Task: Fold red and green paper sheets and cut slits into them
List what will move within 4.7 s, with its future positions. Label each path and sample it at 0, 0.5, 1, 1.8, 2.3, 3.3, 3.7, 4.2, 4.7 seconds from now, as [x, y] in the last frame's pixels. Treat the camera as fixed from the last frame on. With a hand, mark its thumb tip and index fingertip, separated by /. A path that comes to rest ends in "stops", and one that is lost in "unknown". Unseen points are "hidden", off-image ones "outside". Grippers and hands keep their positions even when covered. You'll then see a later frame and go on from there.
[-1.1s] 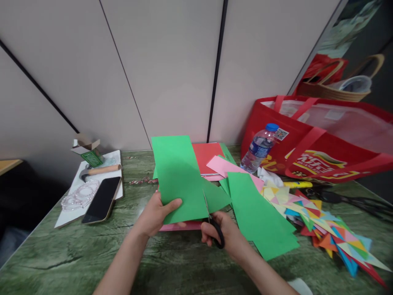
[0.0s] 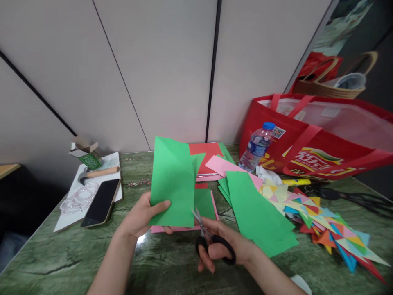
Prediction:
black-handled scissors: [206, 236] [207, 227] [207, 223] [212, 218] [213, 215] stops
green paper half-sheet: [173, 184] [175, 184] [174, 184] [183, 190] stops
green paper half-sheet: [198, 166] [208, 186] [211, 178] [215, 182] [211, 180] stops
left hand: [173, 204]/[175, 200] [176, 204]/[177, 200] [175, 202]/[177, 193] [187, 208]/[188, 203] [189, 210]/[191, 209] [190, 211]/[194, 212] stops
right hand: [212, 251]/[185, 217] [215, 238]/[189, 206] [200, 234]/[195, 199] [197, 230]/[200, 219] [198, 226]/[202, 218] stops

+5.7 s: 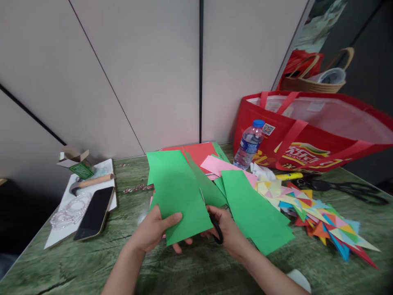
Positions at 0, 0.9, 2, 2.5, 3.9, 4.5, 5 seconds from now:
black-handled scissors: [211, 216] [209, 212] [250, 188] [244, 192] [223, 212] [214, 237] [229, 188]
green paper half-sheet: [178, 197] [175, 196] [230, 222] [234, 217] [191, 219] [193, 251] [182, 214]
green paper half-sheet: [206, 182] [205, 182] [224, 166] [225, 183] [257, 213] stops
left hand: [185, 216]/[190, 219] [180, 215]/[185, 213] [212, 224]/[211, 220] [220, 216]/[215, 211] [155, 195]/[146, 178] [195, 235]/[199, 218] [172, 199]/[171, 200]
right hand: [197, 228]/[201, 221] [199, 216]/[200, 218] [236, 188]/[242, 183] [232, 194]/[236, 186] [223, 219]/[210, 213] [233, 235]/[203, 227] [218, 185]/[218, 177]

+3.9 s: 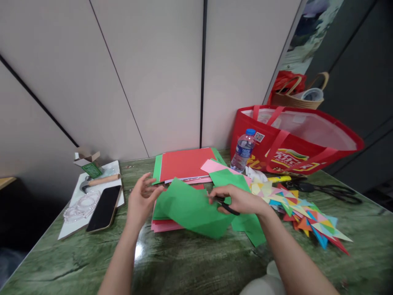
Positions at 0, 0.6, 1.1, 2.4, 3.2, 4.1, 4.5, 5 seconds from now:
black-handled scissors: [221, 203] [213, 220] [226, 183] [213, 205] [214, 205] [217, 197] [254, 189] [238, 190]
green paper half-sheet: [193, 209] [197, 231] [187, 202] [192, 211] [192, 210] [190, 201] [237, 195] [247, 202]
creased green paper square: [160, 212] [160, 212] [160, 212] [160, 212] [160, 212] [160, 212] [160, 212] [186, 203]
left hand: [165, 187]/[156, 174] [198, 220]/[201, 206] [179, 191]/[177, 193] [179, 195]/[180, 190] [180, 194]/[181, 189] [179, 191]/[178, 185] [184, 221]/[185, 190] [184, 218]/[184, 197]
right hand: [221, 209]/[210, 204] [228, 219]/[204, 213] [217, 180]/[216, 174] [197, 210]/[194, 195] [197, 210]/[196, 198] [207, 198]/[209, 191] [255, 191]/[252, 187] unknown

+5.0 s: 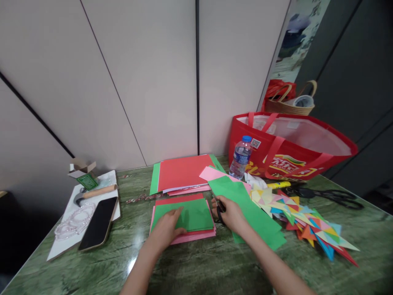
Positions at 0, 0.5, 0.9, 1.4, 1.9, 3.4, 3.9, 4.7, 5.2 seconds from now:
black-handled scissors: [238, 199] [219, 201] [217, 203] [213, 204] [212, 208] [233, 194] [199, 229] stops
creased green paper square: [185, 216] [184, 216] [179, 201] [188, 213] [195, 204] [173, 175] [168, 169] [177, 172] [176, 172]
left hand: [184, 231]/[184, 208] [177, 216]/[182, 220] [163, 199]/[161, 195] [185, 215]/[189, 203] [191, 212]/[185, 197] [164, 198]/[163, 198] [157, 194]/[157, 195] [166, 198]/[166, 206] [165, 199]/[166, 207]

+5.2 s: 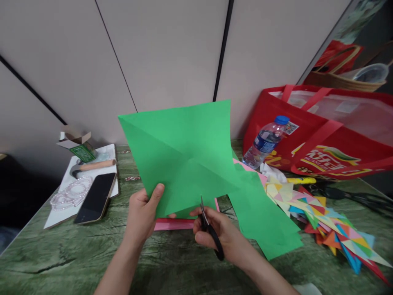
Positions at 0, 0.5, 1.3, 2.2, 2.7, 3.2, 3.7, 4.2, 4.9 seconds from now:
creased green paper square: [186, 157] [185, 157] [185, 157] [185, 158] [185, 156] [185, 157] [192, 162] stops
left hand: [166, 187]/[166, 195] [165, 188]/[164, 198] [165, 188]/[164, 198] [164, 188]/[163, 198] [163, 187]/[163, 198] [163, 188]/[163, 199] [167, 192]/[167, 204] stops
right hand: [193, 238]/[192, 218] [193, 240]/[191, 220] [193, 239]/[191, 221] [192, 237]/[192, 223] [191, 234]/[193, 226] [190, 238]/[192, 226] [192, 242]/[200, 231] [192, 245]/[195, 225] [191, 237]/[195, 228]

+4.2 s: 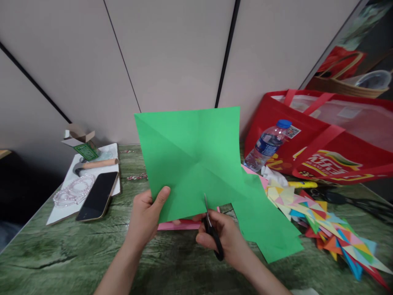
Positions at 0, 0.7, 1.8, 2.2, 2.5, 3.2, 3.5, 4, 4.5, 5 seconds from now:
black-handled scissors: [210, 225] [211, 223] [208, 226] [209, 227] [208, 227] [209, 227] [209, 227] [206, 229] [212, 233] [209, 229]
creased green paper square: [195, 163] [194, 164] [191, 173] [193, 175] [192, 175] [192, 175] [192, 175] [191, 177] [183, 178] [188, 183]
left hand: [170, 191]/[171, 202] [170, 191]/[170, 203] [164, 190]/[167, 183] [163, 192]/[167, 195] [163, 192]/[166, 193] [164, 191]/[165, 194] [164, 192]/[164, 194] [160, 189]/[162, 190] [159, 187]/[159, 186] [166, 190]/[167, 189]
right hand: [193, 245]/[196, 226] [192, 237]/[196, 228] [191, 239]/[197, 233] [193, 244]/[198, 228] [193, 239]/[197, 227] [193, 238]/[198, 230] [192, 237]/[200, 232] [193, 249]/[199, 239] [218, 268]/[193, 212] [203, 253]/[193, 206]

